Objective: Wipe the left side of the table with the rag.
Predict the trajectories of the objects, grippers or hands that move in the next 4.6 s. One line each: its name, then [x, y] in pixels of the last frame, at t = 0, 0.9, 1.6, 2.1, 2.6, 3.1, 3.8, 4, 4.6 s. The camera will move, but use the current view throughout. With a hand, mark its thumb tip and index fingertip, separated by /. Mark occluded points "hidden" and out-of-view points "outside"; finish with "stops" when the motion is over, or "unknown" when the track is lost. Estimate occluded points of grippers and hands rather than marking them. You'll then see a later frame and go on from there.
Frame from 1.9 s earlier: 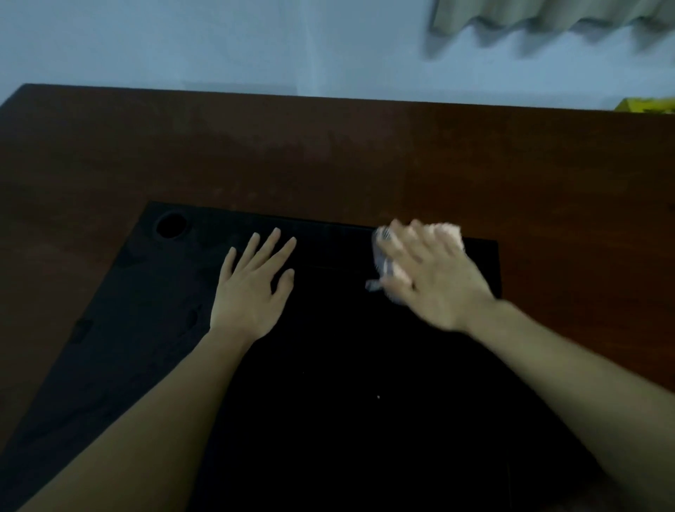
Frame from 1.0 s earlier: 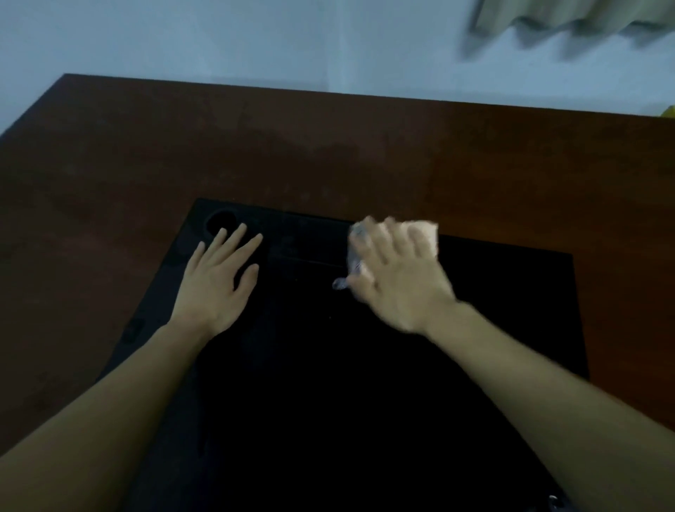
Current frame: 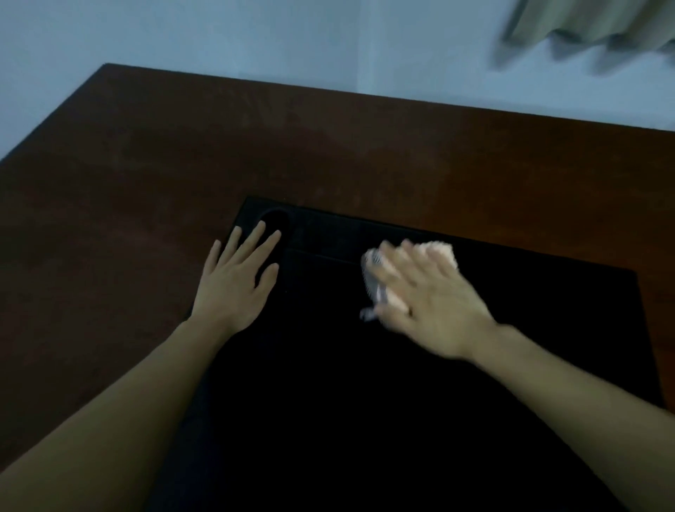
pink rag with gray striped edge: [411, 283] [385, 244] [321, 296] [328, 245] [299, 247] [245, 312] [231, 277] [234, 240] [216, 233]
left hand: [274, 263]/[276, 229] [273, 259]/[274, 228] [223, 248]/[227, 219] [188, 257]/[193, 224] [187, 256]/[193, 222] [185, 256]/[192, 223] [141, 251]/[146, 220] stops
right hand: [376, 300]/[371, 253] [342, 255]/[348, 218] [277, 315]/[288, 267] [284, 253]/[301, 215] [262, 253]/[275, 216] [206, 347]/[207, 295] [198, 293]/[202, 252] [196, 247]/[211, 207] [175, 243]/[191, 205]

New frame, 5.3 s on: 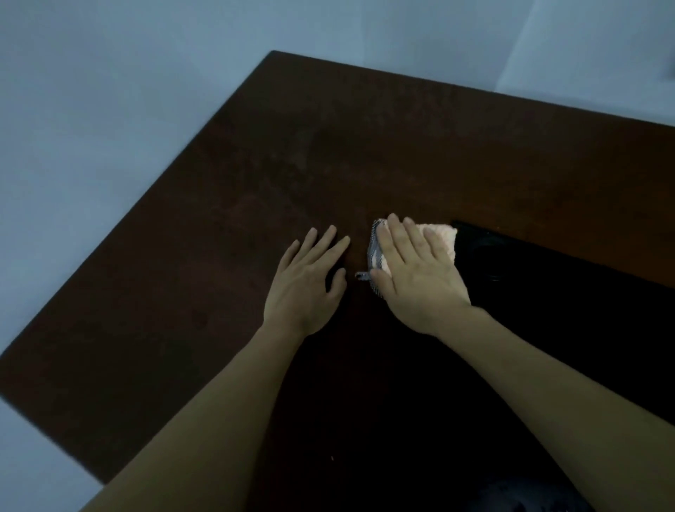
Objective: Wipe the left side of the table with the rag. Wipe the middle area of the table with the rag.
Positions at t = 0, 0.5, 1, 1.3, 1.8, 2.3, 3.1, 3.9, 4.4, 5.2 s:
pink rag with gray striped edge: [413, 258] [399, 246] [334, 290] [330, 224] [326, 208] [300, 259] [309, 207] [249, 213] [262, 182] [220, 257]
left hand: [341, 267]/[344, 233] [247, 248]/[253, 215] [230, 245]/[244, 214] [226, 241]/[234, 210] [226, 240]/[234, 209] [226, 241]/[234, 209] [178, 241]/[183, 212] [170, 243]/[180, 215] [168, 242]/[178, 215] [220, 241]/[231, 206]
right hand: [375, 263]/[386, 221] [364, 247]/[375, 210] [302, 308]/[304, 260] [289, 231]/[306, 194] [292, 215]/[302, 182] [275, 276]/[273, 235] [275, 215]/[288, 182] [213, 222]/[227, 189] [227, 189]/[241, 159] [276, 226]/[283, 200]

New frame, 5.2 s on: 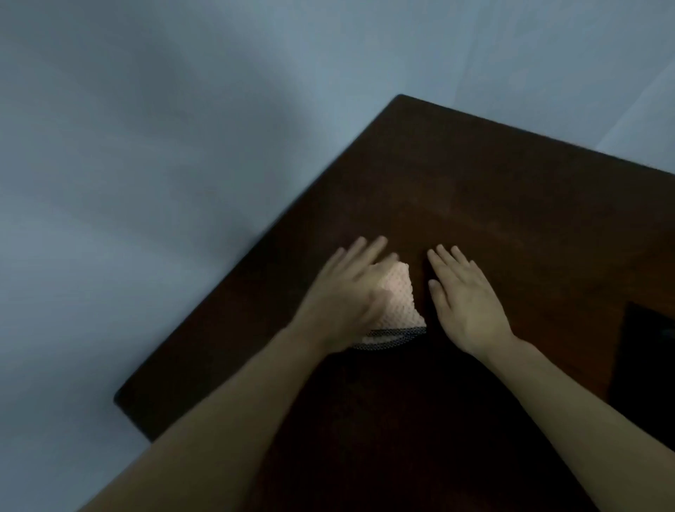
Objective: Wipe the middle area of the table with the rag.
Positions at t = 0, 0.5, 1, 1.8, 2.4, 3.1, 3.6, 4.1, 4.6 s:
pink rag with gray striped edge: [378, 304] [322, 225] [314, 265] [288, 256] [289, 299] [326, 345] [347, 353] [327, 276] [293, 350]
left hand: [385, 289]/[392, 252] [356, 228]/[328, 194] [342, 269]/[335, 235] [322, 259]/[302, 227] [322, 306]/[308, 261] [361, 356]/[352, 301] [391, 369]/[376, 309] [365, 281]/[344, 243] [332, 351]/[312, 301]
right hand: [431, 278]/[431, 249] [433, 277]/[434, 246] [432, 278]/[432, 248] [432, 280]/[434, 249] [412, 292]/[406, 258] [418, 288]/[408, 260] [420, 285]/[408, 256] [420, 284]/[407, 256] [376, 305]/[368, 267]

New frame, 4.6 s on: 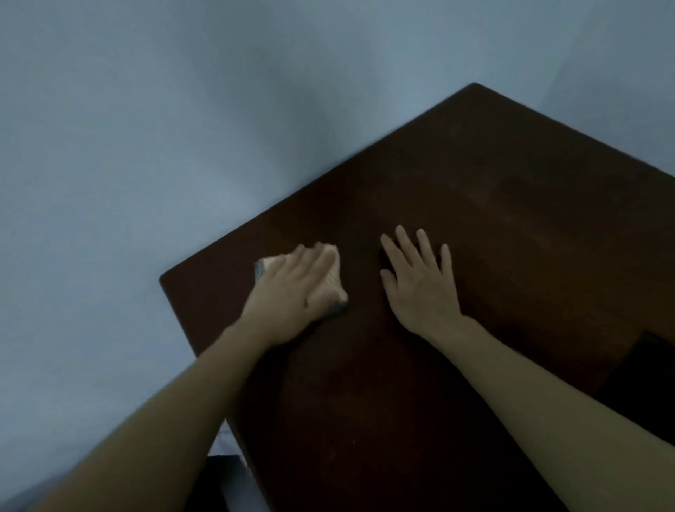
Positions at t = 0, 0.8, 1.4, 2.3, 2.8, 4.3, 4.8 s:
pink rag with gray striped edge: [302, 282] [254, 314] [241, 365] [251, 340] [306, 397] [395, 409] [456, 369]
left hand: [334, 291]/[330, 248] [287, 322]/[285, 275] [277, 374]/[269, 321] [282, 344]/[284, 300] [348, 410]/[339, 351] [324, 313]/[325, 274] [338, 327]/[341, 287]
right hand: [385, 267]/[389, 233] [380, 271]/[386, 241] [379, 272]/[385, 241] [377, 273]/[375, 245] [386, 269]/[379, 246] [346, 415]/[347, 363] [410, 358]/[419, 314]

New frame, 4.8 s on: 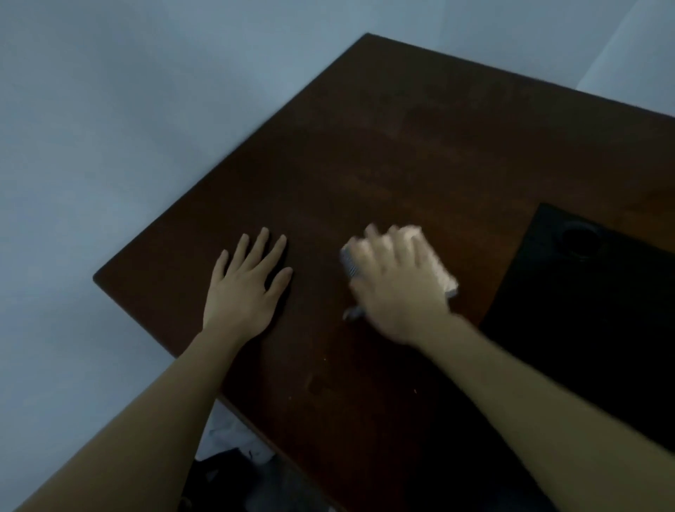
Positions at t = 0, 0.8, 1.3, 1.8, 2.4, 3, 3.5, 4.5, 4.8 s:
pink rag with gray striped edge: [399, 272] [348, 396] [328, 407] [375, 335] [433, 266] [469, 269] [503, 272] [476, 446] [537, 324]
left hand: [287, 268]/[282, 234] [286, 267]/[281, 234] [287, 268]/[282, 235] [286, 268]/[281, 235] [286, 269]/[284, 236] [284, 270]/[288, 241] [365, 285]/[369, 251] stops
right hand: [357, 274]/[358, 238] [312, 419]/[300, 368] [281, 435]/[278, 376] [324, 346]/[329, 300] [388, 269]/[396, 234] [425, 267]/[431, 233] [461, 271]/[458, 236] [432, 466]/[419, 405] [491, 324]/[485, 280]

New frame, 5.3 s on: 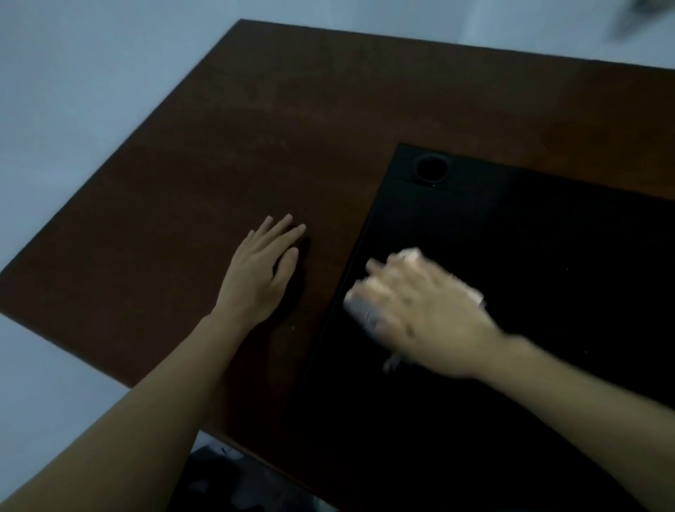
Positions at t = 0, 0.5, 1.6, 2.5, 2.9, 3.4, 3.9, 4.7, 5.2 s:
pink rag with gray striped edge: [413, 302] [391, 362] [390, 334] [425, 399] [498, 268] [518, 283] [516, 360] [557, 269] [539, 361]
left hand: [293, 249]/[301, 226] [295, 253]/[299, 226] [296, 252]/[300, 224] [344, 238]/[350, 208] [377, 246]/[382, 216] stops
right hand: [383, 319]/[370, 289] [350, 386]/[340, 339] [335, 335]/[352, 289] [382, 429]/[368, 372] [452, 271]/[454, 232] [477, 293]/[466, 252] [481, 371]/[467, 329] [514, 274]/[505, 236] [501, 378]/[482, 329]

